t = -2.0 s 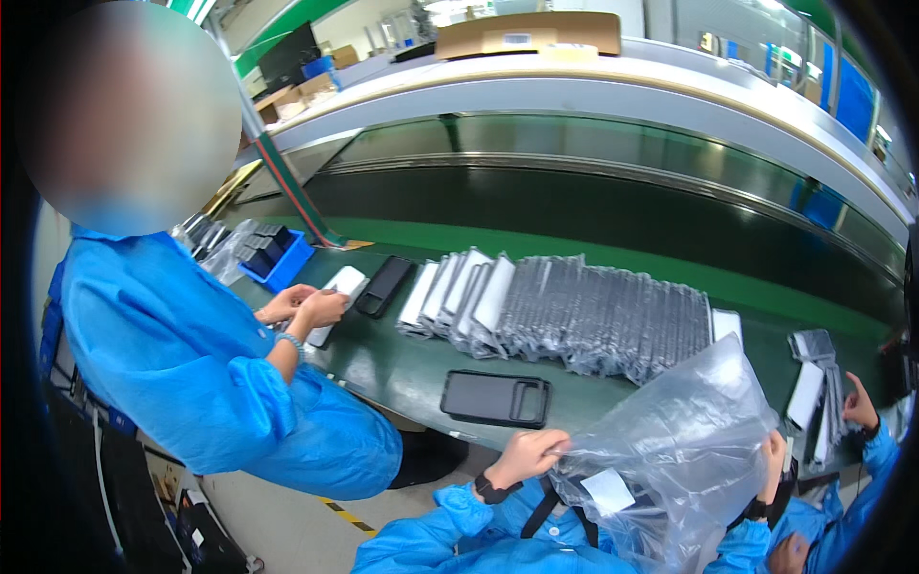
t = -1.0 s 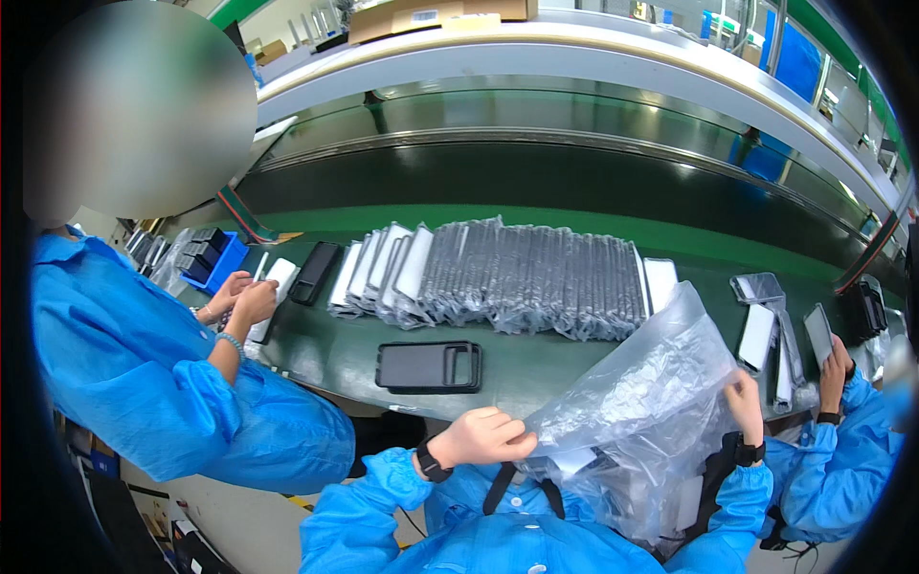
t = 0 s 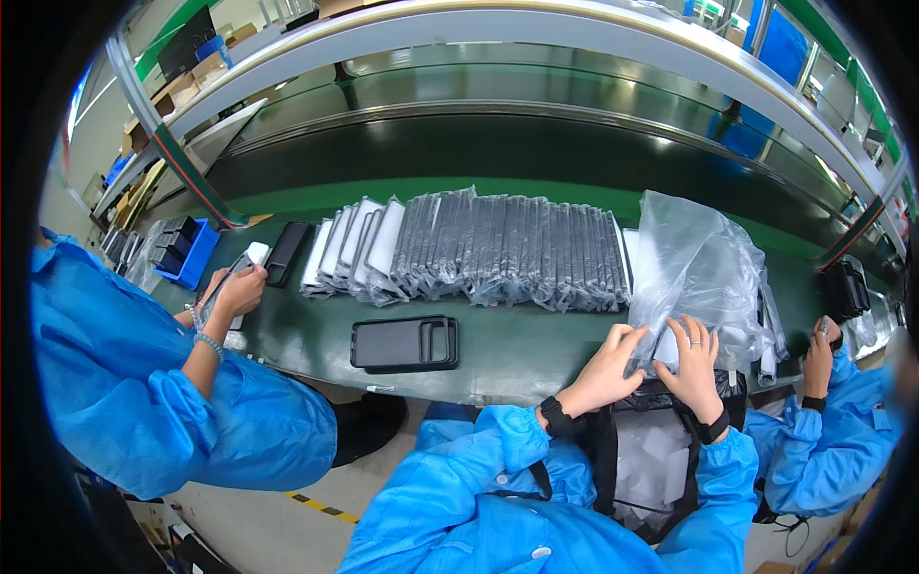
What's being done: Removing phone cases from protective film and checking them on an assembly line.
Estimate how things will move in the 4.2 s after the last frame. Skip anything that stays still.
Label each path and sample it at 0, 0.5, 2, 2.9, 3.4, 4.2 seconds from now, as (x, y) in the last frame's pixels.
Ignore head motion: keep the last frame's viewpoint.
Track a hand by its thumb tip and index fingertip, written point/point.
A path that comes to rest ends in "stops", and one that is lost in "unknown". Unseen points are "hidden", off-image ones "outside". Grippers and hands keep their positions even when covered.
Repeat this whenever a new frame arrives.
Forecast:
black phone case: hidden hidden (510, 392) (533, 442) (665, 483) (615, 457)
clear sleeve with white foam insert: hidden hidden (508, 394) (518, 448) (558, 417) hidden
left hand: (642, 371)/(644, 332) (532, 367)/(531, 359) (461, 398)/(465, 384) (465, 427)/(477, 429) (522, 418)/(519, 402) (578, 490)/(617, 447)
right hand: (660, 367)/(673, 324) (622, 276)/(626, 252) (566, 403)/(585, 373) (566, 450)/(570, 431) (710, 495)/(694, 495) (667, 453)/(637, 461)

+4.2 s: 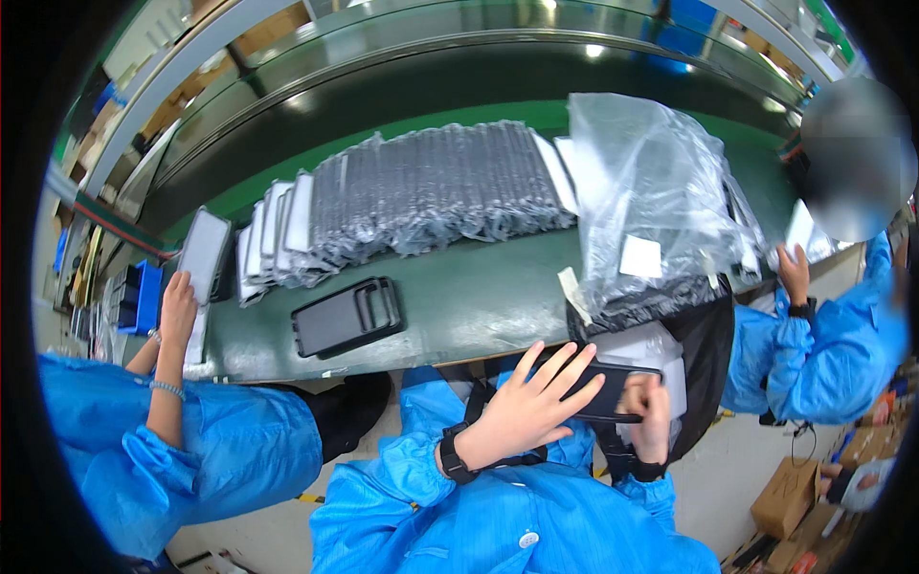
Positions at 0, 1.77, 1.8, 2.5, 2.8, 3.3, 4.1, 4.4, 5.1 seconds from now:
black phone case: (600, 389) (471, 317) stops
black phone case: hidden (573, 166) (574, 164) (441, 381) (463, 387) (469, 406) (695, 391) (747, 431) (482, 318)
clear sleeve with white foam insert: hidden (577, 168) (577, 166) (440, 384) (462, 391) (462, 417) (529, 431) (647, 372) hidden
left hand: (567, 435)/(597, 380) (475, 346)/(482, 316) (474, 345)/(482, 315) (389, 397)/(396, 381) (392, 396)/(406, 380) (413, 421)/(414, 418) (492, 436)/(486, 408) (643, 356)/(636, 341) (438, 307)/(428, 284)
right hand: (658, 375)/(626, 389) (574, 175)/(581, 158) (576, 167)/(586, 155) (482, 394)/(487, 341) (521, 387)/(503, 366) (508, 400)/(510, 385) (724, 377)/(717, 363) (775, 443)/(774, 430) (533, 298)/(538, 271)

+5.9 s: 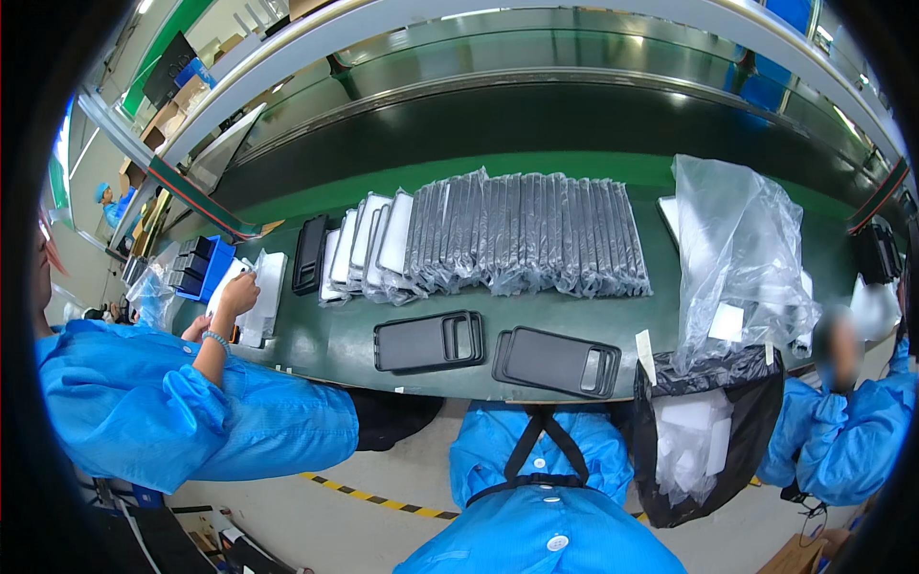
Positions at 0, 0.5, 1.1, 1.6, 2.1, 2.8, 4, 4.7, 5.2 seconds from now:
black phone case: hidden hidden hidden hidden hidden (632, 224) (585, 420) (576, 430) (679, 465)
clear sleeve with white foam insert: hidden hidden hidden hidden hidden (633, 224) (581, 426) (560, 442) (613, 428)
left hand: (445, 530)/(443, 522) (465, 507)/(465, 495) (521, 472)/(518, 465) (527, 481)/(524, 474) (590, 370)/(591, 346) (660, 251)/(649, 195) (510, 405)/(523, 398) (510, 435)/(506, 435) (575, 425)/(568, 411)
right hand: (627, 502)/(628, 499) (609, 492)/(611, 487) (574, 477)/(579, 464) (584, 489)/(584, 478) (612, 489)/(609, 474) (674, 482)/(675, 471) (622, 452)/(612, 414) (603, 434)/(614, 420) (721, 475)/(723, 476)

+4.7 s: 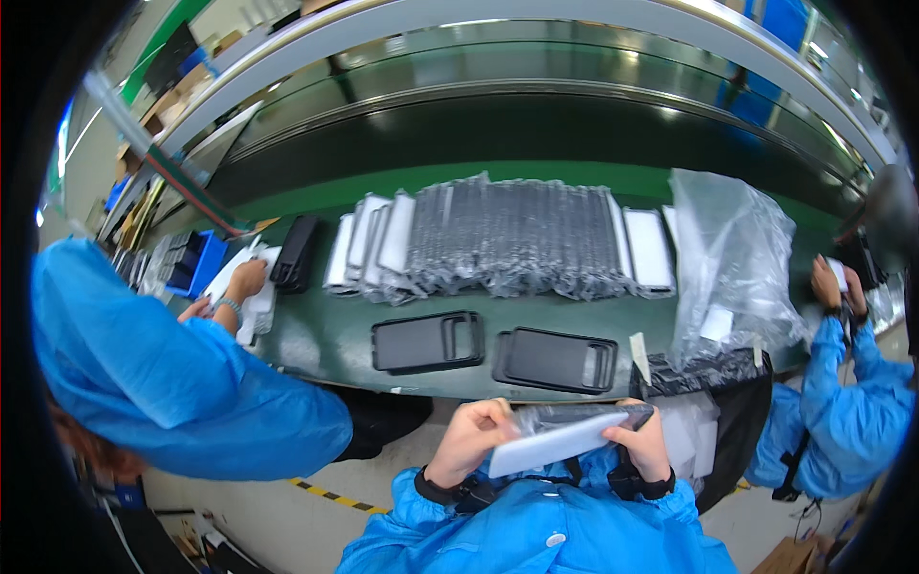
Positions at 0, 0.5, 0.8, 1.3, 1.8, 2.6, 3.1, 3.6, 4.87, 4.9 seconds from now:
black phone case: (574, 429) (674, 465) (748, 522) (679, 459) (565, 363) (555, 361) stops
clear sleeve with white foam insert: (560, 441) (613, 424) (694, 448) hidden hidden hidden hidden hidden hidden hidden
bunch of empty sleeves and foam inserts: (258, 294) (258, 294) (258, 294) (258, 294) (258, 294) (258, 294) (257, 288) (256, 282) (217, 278) (215, 277)
left hand: (512, 433)/(508, 433) (576, 422)/(569, 409) (677, 438)/(681, 420) (651, 475)/(678, 431) (536, 390)/(558, 335) (301, 348)/(277, 334) (291, 309)/(244, 291) (270, 318)/(237, 296) (217, 305)/(212, 295) (215, 305)/(209, 294)
right hand: (601, 432)/(610, 419) (715, 472)/(716, 474) (771, 546)/(764, 535) (720, 454)/(702, 460) (604, 379)/(623, 347) (604, 371)/(621, 343) (608, 375)/(625, 348) (613, 377)/(632, 351) stops

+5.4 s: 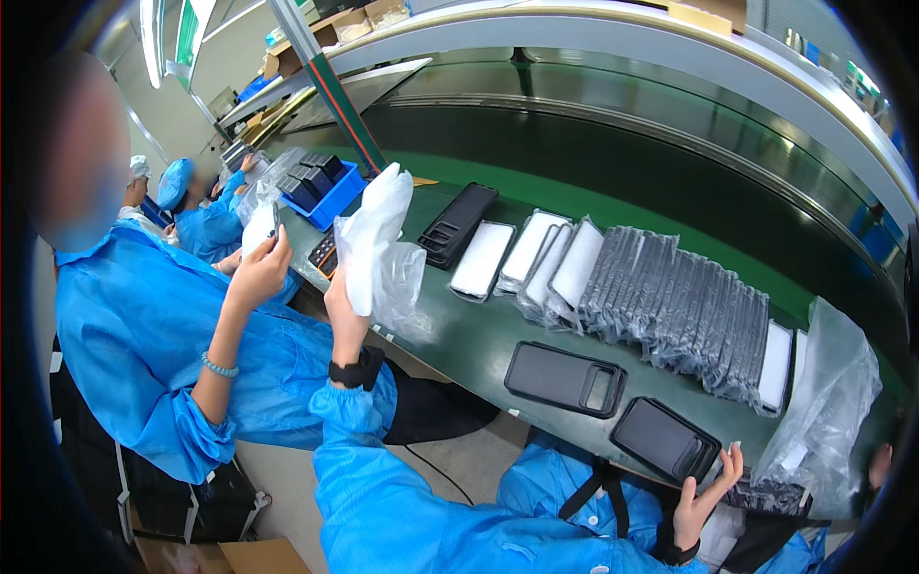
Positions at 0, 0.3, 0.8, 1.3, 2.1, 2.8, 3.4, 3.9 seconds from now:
bunch of empty sleeves and foam inserts: (381, 255) (367, 188) (387, 207) (546, 301) (735, 542) (708, 545) hidden hidden
left hand: (361, 280)/(353, 256) (365, 230)/(361, 215) (388, 218)/(384, 221) (504, 309)/(504, 285) (670, 568)/(697, 536) (651, 536)/(668, 505) (627, 522)/(642, 497) (647, 484)/(663, 459)
right hand: (691, 478)/(725, 454) (694, 489)/(728, 465) (711, 490)/(745, 475) (662, 528)/(714, 489) (729, 546)/(730, 535) (757, 533)/(767, 523) (763, 363)/(783, 357) (782, 389)/(805, 366)

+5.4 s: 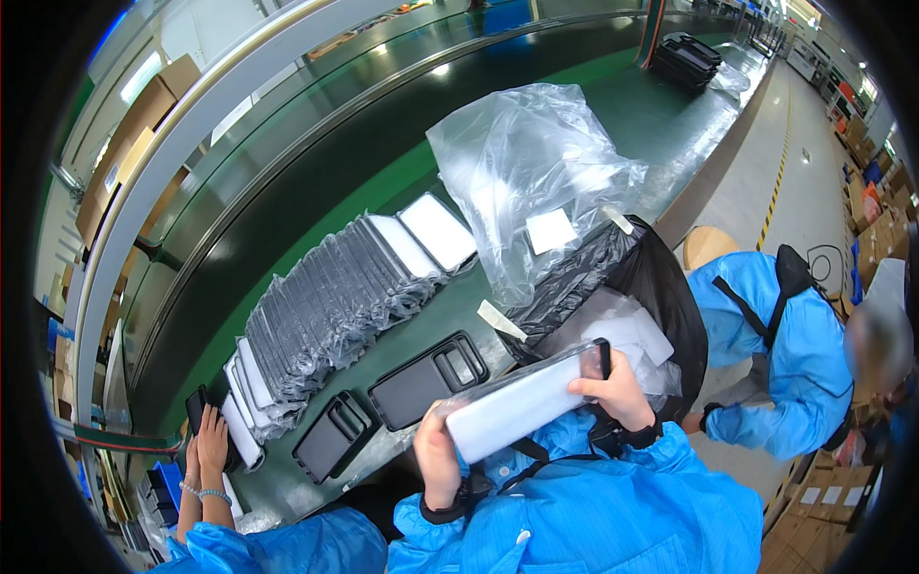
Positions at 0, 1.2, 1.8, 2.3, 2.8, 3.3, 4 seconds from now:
black phone case: (528, 396) (449, 408) (427, 381) stops
clear sleeve with white foam insert: (520, 406) (593, 357) hidden hidden hidden hidden hidden
phone case in clear sleeve with white foam: (438, 232) (438, 232) (438, 226) (426, 222) (468, 430) (505, 443) (485, 425)
left hand: (452, 424)/(464, 415) (470, 434)/(446, 372) (436, 412)/(410, 356) (439, 404)/(392, 353) (422, 445)/(413, 440) (426, 463)/(447, 443) (442, 453)/(426, 452)
right hand: (567, 394)/(572, 370) (517, 362)/(509, 358) (442, 250)/(452, 216) (451, 235)/(452, 204) (527, 423)/(518, 400) (555, 396)/(528, 390) (534, 398)/(541, 387)

